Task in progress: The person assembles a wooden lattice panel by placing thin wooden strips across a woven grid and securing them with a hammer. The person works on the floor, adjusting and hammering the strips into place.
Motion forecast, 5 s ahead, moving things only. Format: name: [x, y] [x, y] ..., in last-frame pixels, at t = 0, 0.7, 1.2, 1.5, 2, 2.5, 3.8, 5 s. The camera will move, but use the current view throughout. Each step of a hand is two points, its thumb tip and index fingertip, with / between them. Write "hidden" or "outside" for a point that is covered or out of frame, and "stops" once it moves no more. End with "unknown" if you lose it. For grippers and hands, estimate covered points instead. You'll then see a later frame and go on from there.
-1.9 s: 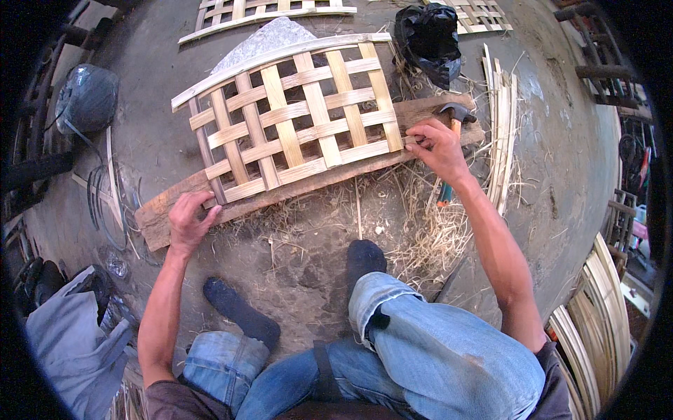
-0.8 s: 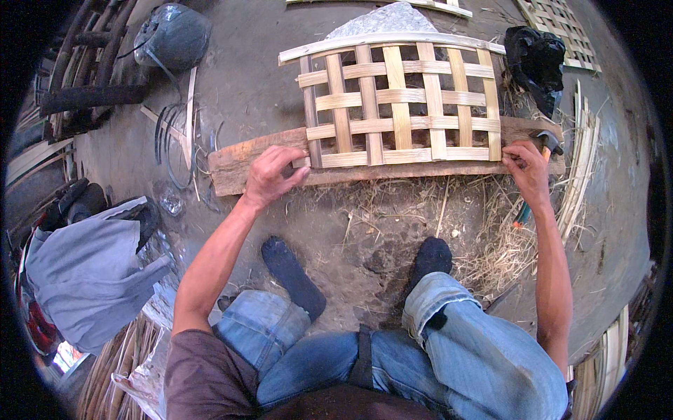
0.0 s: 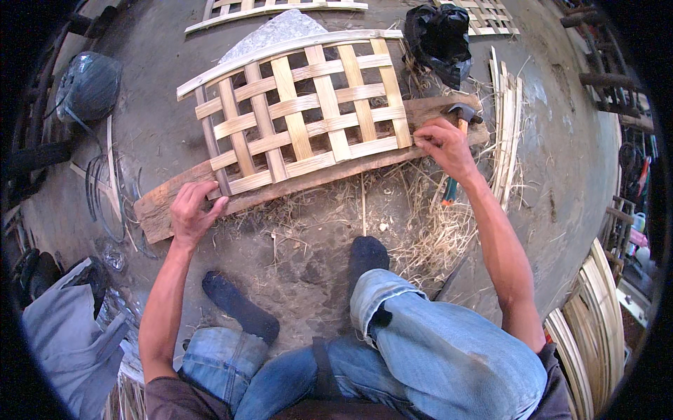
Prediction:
long pale bamboo strip: hidden [510, 149] [528, 155] [584, 209] [591, 121] [320, 168] [319, 161] [313, 164]
left hand: [220, 199]/[213, 185] [194, 184]/[187, 173] [174, 166]/[171, 157] [173, 164]/[170, 155] [164, 165]/[162, 155] [203, 191]/[197, 172] [213, 204]/[206, 189] [214, 202]/[207, 192]
right hand: [419, 143]/[417, 133] [504, 177]/[510, 177] [527, 189]/[528, 191] [555, 190]/[553, 189] [548, 158]/[548, 145] [382, 172]/[369, 154] [429, 148]/[431, 130] [433, 145]/[433, 132]

